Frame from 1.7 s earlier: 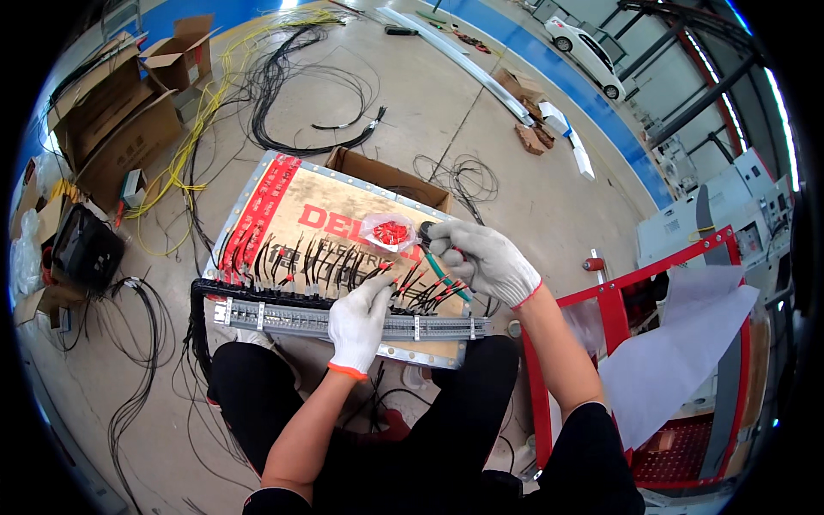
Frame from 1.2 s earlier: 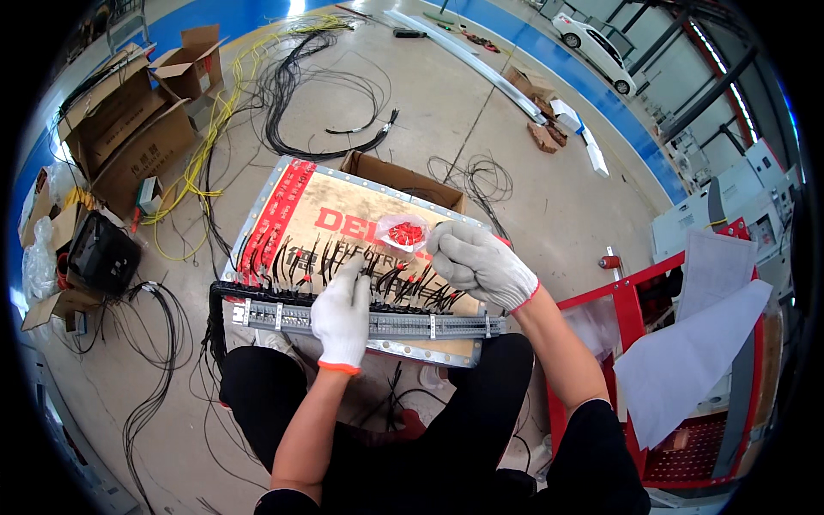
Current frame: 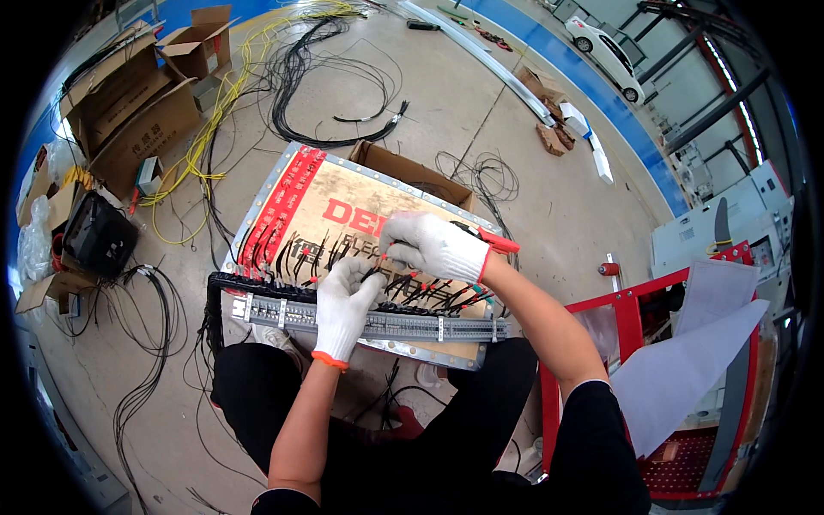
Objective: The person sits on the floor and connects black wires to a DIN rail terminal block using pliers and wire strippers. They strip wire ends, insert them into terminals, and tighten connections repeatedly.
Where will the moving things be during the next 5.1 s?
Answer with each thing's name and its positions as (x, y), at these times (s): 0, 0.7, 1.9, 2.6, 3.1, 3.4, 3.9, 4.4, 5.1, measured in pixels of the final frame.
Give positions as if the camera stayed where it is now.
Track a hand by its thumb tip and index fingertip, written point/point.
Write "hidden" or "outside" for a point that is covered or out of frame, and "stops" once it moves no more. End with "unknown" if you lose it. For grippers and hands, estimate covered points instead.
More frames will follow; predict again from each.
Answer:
small red wire ferrule: hidden hidden hidden hidden hidden hidden (389, 262) (391, 266) (420, 237)
right hand: (393, 254)/(390, 247) (403, 245)/(391, 244) (394, 270)/(391, 263) (433, 219)/(415, 212) (419, 228)/(400, 226) (410, 236)/(392, 242) (414, 244)/(401, 251) (403, 258)/(404, 255) (421, 236)/(403, 240)

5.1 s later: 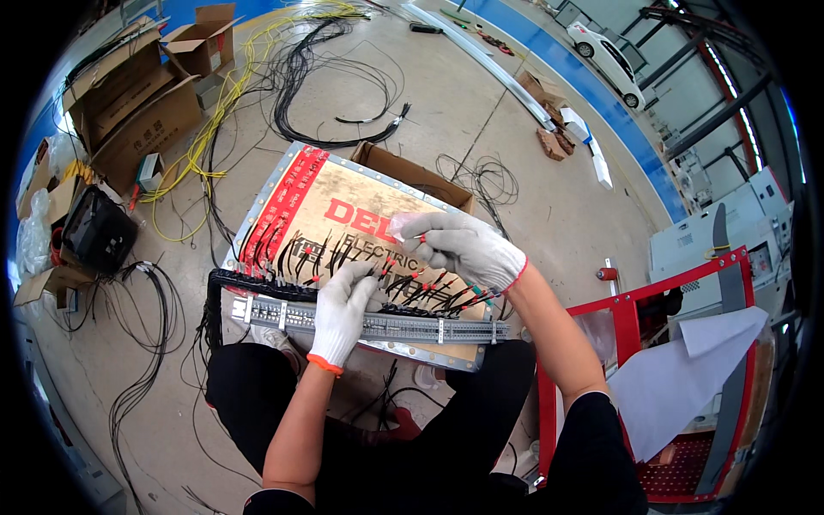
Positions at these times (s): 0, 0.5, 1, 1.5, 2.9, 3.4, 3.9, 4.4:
small red wire ferrule: (421, 238) (416, 234) (403, 240) (388, 268) hidden (379, 271) hidden hidden
right hand: (423, 237)/(405, 241) (418, 234)/(397, 235) (415, 240)/(398, 239) (401, 258)/(396, 256) (405, 247)/(397, 252) (389, 259)/(389, 253) (385, 267)/(383, 260) (432, 231)/(413, 222)

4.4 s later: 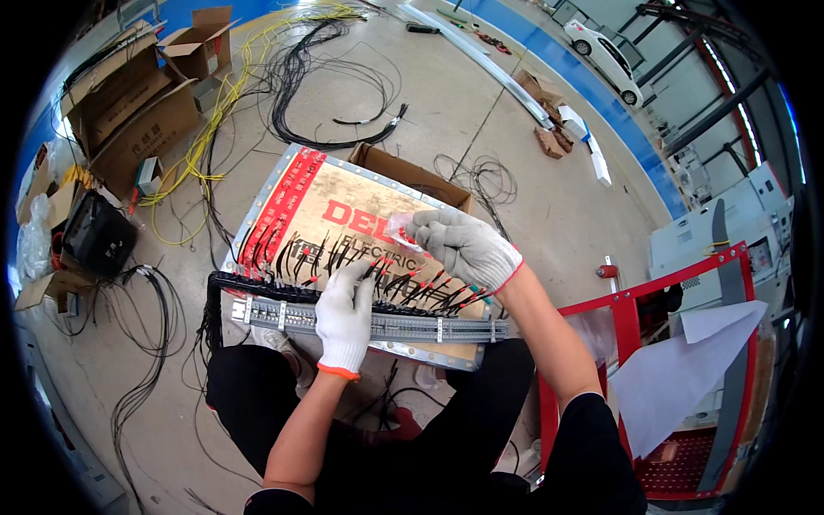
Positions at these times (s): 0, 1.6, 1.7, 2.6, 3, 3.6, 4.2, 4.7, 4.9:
left hand: (366, 282)/(364, 267) (351, 267)/(351, 266) stops
right hand: (430, 230)/(411, 221) (363, 244)/(367, 241) (362, 246)/(365, 242) (378, 229)/(374, 229) (365, 242)/(365, 235) (363, 244)/(367, 236) (369, 237)/(362, 230) (362, 258)/(363, 250) (368, 239)/(360, 231)

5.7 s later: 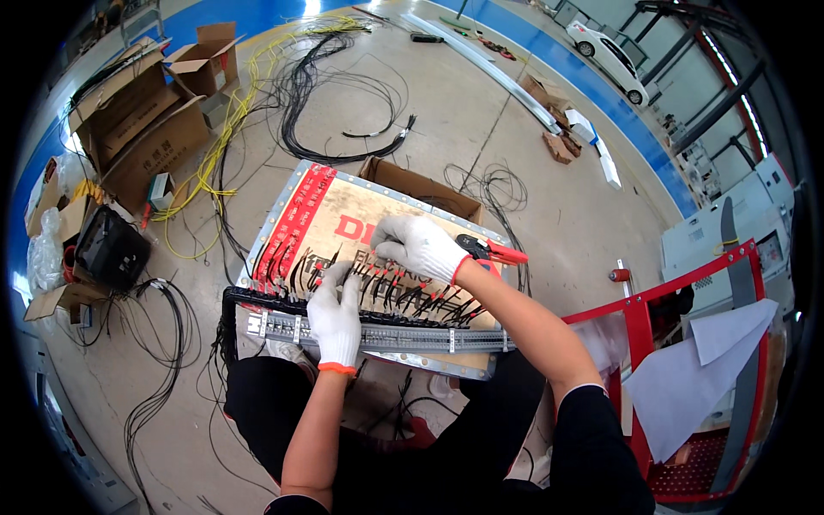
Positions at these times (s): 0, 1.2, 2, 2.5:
left hand: (353, 279)/(342, 264) (356, 279)/(348, 274) (352, 283)/(344, 268) (465, 510)/(507, 507)
right hand: (382, 247)/(381, 247) (378, 255)/(382, 253) (457, 269)/(443, 256) outside/(523, 490)

